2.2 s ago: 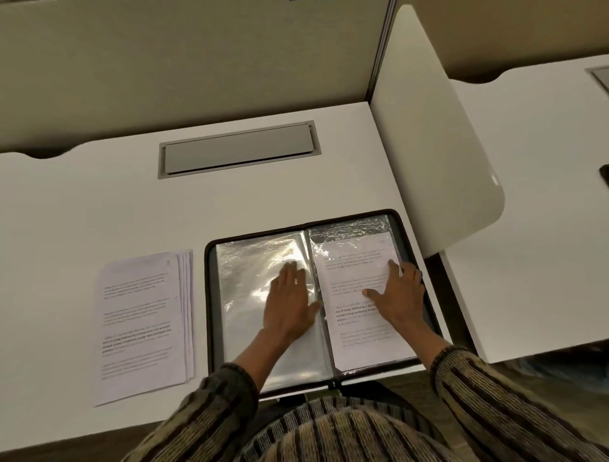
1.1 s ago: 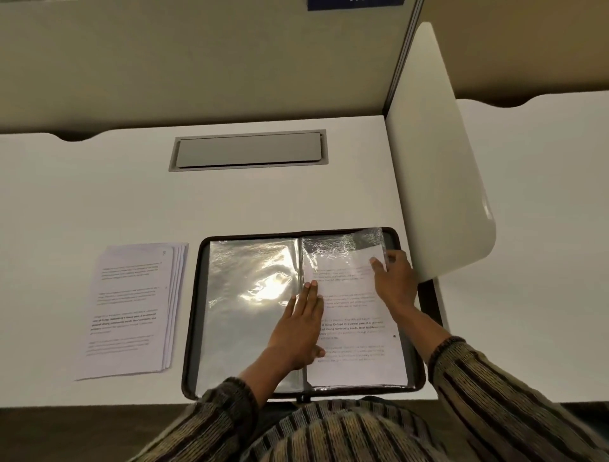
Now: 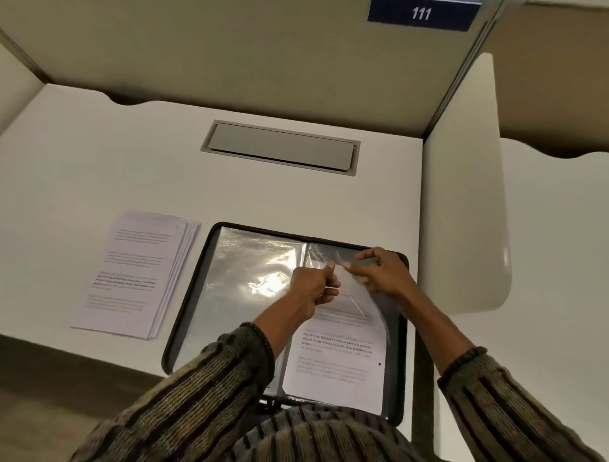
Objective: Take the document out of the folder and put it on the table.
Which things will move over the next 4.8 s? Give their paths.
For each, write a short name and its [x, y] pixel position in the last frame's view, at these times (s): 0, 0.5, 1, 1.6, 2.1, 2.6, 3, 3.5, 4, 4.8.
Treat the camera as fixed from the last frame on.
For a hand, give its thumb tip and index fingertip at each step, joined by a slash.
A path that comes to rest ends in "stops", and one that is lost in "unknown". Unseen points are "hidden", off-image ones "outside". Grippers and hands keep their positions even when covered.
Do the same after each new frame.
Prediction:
printed paper sheet: [339, 338] [338, 338] [341, 337] [352, 284] [352, 261] [344, 189] [321, 206] [271, 252] [188, 258] [143, 275]
left hand: [334, 264]/[336, 279] [332, 265]/[337, 276] [337, 327]/[298, 273] [337, 354]/[298, 283] [338, 355]/[298, 283] [339, 354]/[299, 283] [324, 319]/[275, 272] [230, 267]/[229, 269] [139, 257]/[136, 273] [94, 262]/[80, 268]
right hand: [345, 268]/[358, 260] [344, 270]/[346, 253] [360, 269]/[363, 256] [363, 229]/[379, 225] [379, 225]/[389, 225] [378, 159]/[388, 159] [361, 175]/[371, 173] [300, 208]/[305, 203] [214, 263]/[218, 263] [156, 279]/[163, 284]

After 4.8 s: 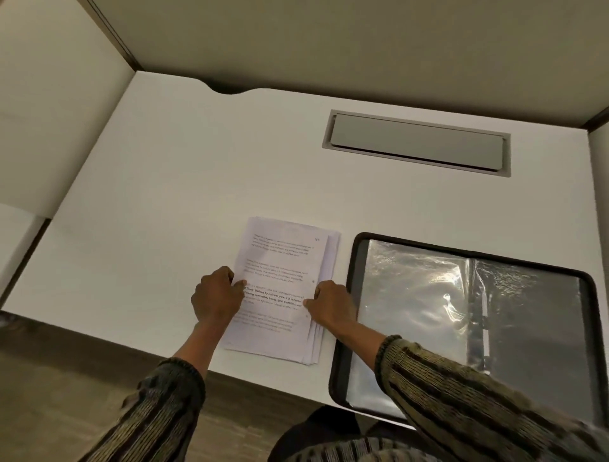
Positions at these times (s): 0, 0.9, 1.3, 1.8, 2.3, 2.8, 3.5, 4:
black folder with clear plastic sleeves: [474, 335] [474, 335] [474, 335] [472, 347] [503, 363] [515, 366] [459, 341] [457, 340]
left hand: [242, 280]/[231, 287] [388, 302]/[368, 282] [399, 313]/[354, 291] [399, 308]/[353, 297] [444, 321]/[434, 311] outside/[579, 352] [489, 394]/[500, 316] [495, 390]/[503, 318]
right hand: [307, 299]/[317, 304] [439, 318]/[455, 302] [456, 360]/[479, 316] [459, 362]/[481, 319] [480, 354]/[488, 319] [586, 381]/[592, 365] [576, 377]/[593, 362] [578, 361]/[598, 336]

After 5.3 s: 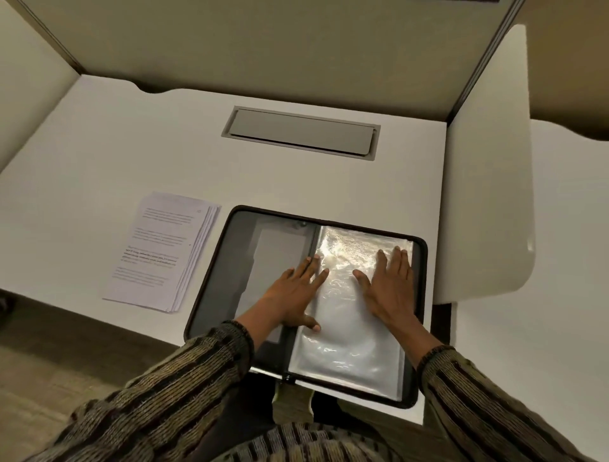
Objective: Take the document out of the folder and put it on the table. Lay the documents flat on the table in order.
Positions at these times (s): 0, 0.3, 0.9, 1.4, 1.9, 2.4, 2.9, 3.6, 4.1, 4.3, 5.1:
stack of printed papers: [162, 251] [162, 251] [162, 251] [156, 252] [170, 253] [164, 255] [148, 249] [107, 194] [124, 193] [129, 195] [161, 248]
left hand: [320, 326]/[326, 264] [283, 302]/[275, 268] [135, 266]/[126, 269] [129, 243]/[114, 240] [152, 239]/[124, 240] [150, 238]/[128, 235] [118, 231]/[131, 224] [69, 179]/[74, 163] [99, 187]/[93, 172] [105, 190]/[103, 181] [138, 233]/[139, 227]
right hand: [359, 269]/[385, 251] [315, 278]/[335, 257] [185, 280]/[207, 265] [165, 258]/[197, 247] [178, 255]/[200, 250] [179, 256]/[198, 256] [160, 253]/[172, 249] [112, 198]/[121, 185] [120, 200]/[126, 181] [127, 199]/[127, 183] [171, 240]/[181, 235]

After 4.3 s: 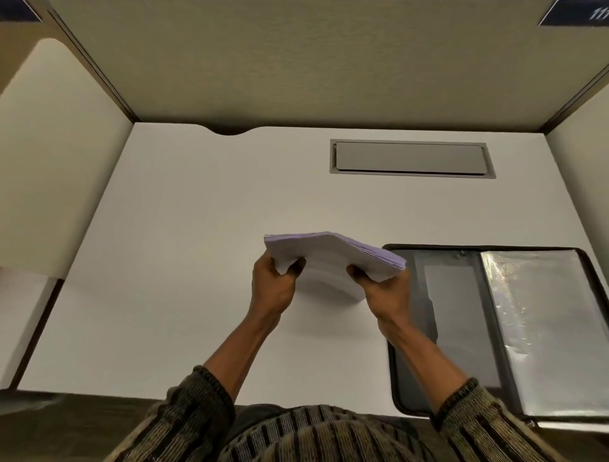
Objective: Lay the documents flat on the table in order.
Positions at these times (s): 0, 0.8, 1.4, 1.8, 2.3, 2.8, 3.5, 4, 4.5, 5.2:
stack of printed papers: [330, 260] [324, 307] [322, 311] stops
left hand: [301, 258]/[295, 248] [300, 296]/[294, 289] [338, 288]/[326, 279] [345, 271]/[340, 278] [331, 277]/[334, 282] [324, 277]/[327, 287] [323, 278]/[328, 283] [326, 277]/[331, 284] [323, 280]/[330, 284] [321, 282]/[328, 284]
right hand: [349, 266]/[362, 250] [345, 297]/[351, 289] [347, 299]/[353, 282] [341, 303]/[348, 279] [355, 283]/[354, 285] [351, 280]/[349, 285] [349, 280]/[352, 279] [359, 273]/[357, 272] [361, 281]/[360, 282] [364, 287]/[365, 283]

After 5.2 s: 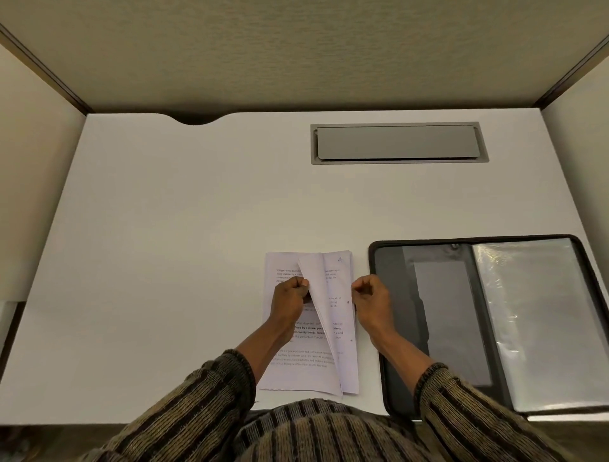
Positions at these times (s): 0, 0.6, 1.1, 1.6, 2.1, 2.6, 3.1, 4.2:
left hand: [306, 289]/[314, 291] [313, 283]/[314, 293] [310, 281]/[316, 290] [329, 276]/[328, 287] [322, 288]/[312, 278] [331, 286]/[326, 280] [339, 288]/[326, 278] [321, 291]/[328, 286]
right hand: [351, 291]/[353, 287] [350, 285]/[350, 285] [351, 288]/[351, 286] [338, 293]/[350, 286] [351, 291]/[357, 281] stops

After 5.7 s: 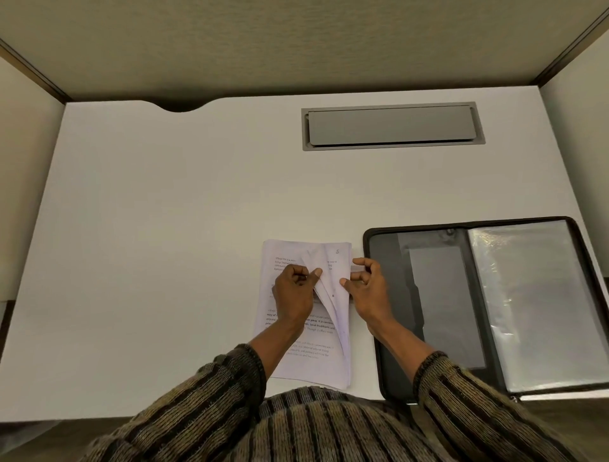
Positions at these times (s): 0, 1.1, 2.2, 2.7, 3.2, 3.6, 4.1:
printed paper sheet: hidden hidden hidden [339, 283] [337, 288] [334, 294] [353, 283]
left hand: [318, 269]/[309, 276] [318, 276]/[319, 260] [326, 268]/[320, 273] [324, 273]/[304, 262] [316, 276]/[319, 274] [308, 275]/[314, 269] [302, 269]/[311, 263]
right hand: [342, 279]/[354, 265] [349, 275]/[353, 268] [344, 278]/[342, 272] [347, 273]/[344, 275] [339, 276]/[348, 285] [358, 263]/[360, 278] [387, 270]/[390, 278]

